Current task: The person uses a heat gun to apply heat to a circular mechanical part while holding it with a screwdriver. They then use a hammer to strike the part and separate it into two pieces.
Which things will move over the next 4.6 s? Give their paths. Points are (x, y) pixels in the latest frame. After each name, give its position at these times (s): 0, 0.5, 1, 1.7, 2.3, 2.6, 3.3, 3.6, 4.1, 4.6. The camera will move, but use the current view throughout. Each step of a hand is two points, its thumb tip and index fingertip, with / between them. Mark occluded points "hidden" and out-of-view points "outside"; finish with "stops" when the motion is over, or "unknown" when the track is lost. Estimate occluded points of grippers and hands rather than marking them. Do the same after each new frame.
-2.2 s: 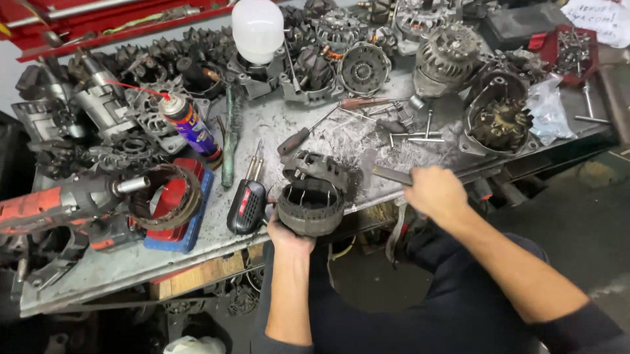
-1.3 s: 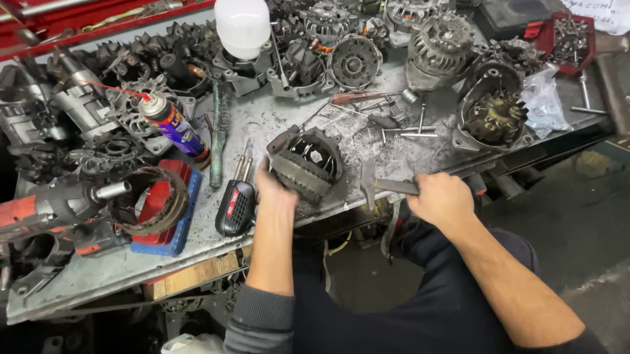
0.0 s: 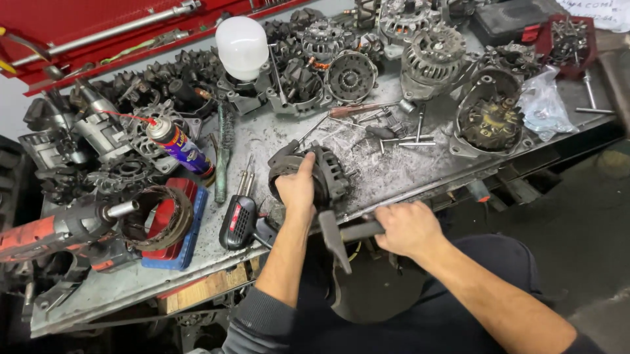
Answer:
metal hammer: (358, 232) (364, 231) (371, 218) (397, 157) (394, 128) (399, 130) (393, 139) (386, 145) stops
dark alternator stator ring: (300, 183) (299, 183) (296, 186) (313, 203) (315, 197) (310, 191) (312, 194) (311, 192) stops
round alternator end cover: (330, 172) (327, 171) (339, 140) stops
left hand: (315, 147)/(308, 163) (304, 148)/(307, 168) (271, 151)/(279, 166) (283, 200)/(299, 194) (304, 202)/(297, 216) (294, 199)/(291, 217) (310, 221)/(310, 212) (307, 209)/(304, 203) (304, 208)/(299, 203) (288, 189)/(278, 190)
right hand: (382, 232)/(388, 220) (379, 239)/(391, 225) (388, 233)/(403, 228) (391, 176)/(407, 194) (391, 146)/(407, 154) (397, 147)/(410, 147) (398, 159)/(416, 141) (337, 219)/(333, 190) (315, 212)/(320, 204) (316, 216)/(322, 203)

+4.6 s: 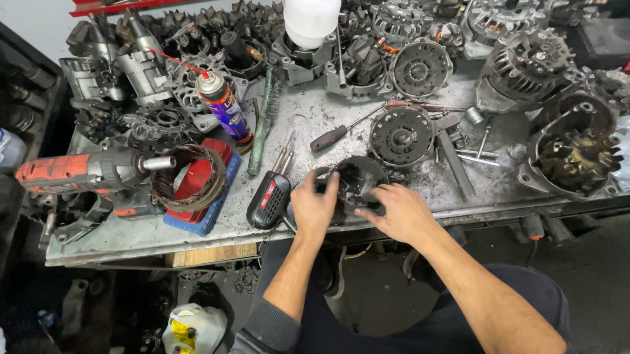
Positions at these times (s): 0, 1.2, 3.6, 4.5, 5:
left hand: (339, 177)/(326, 175) (342, 174)/(334, 169) (359, 217)/(342, 197) (341, 210)/(333, 208) (338, 206)/(322, 206)
right hand: (361, 211)/(368, 199) (369, 214)/(374, 208) outside (365, 210)/(377, 201) (379, 195)/(388, 194)

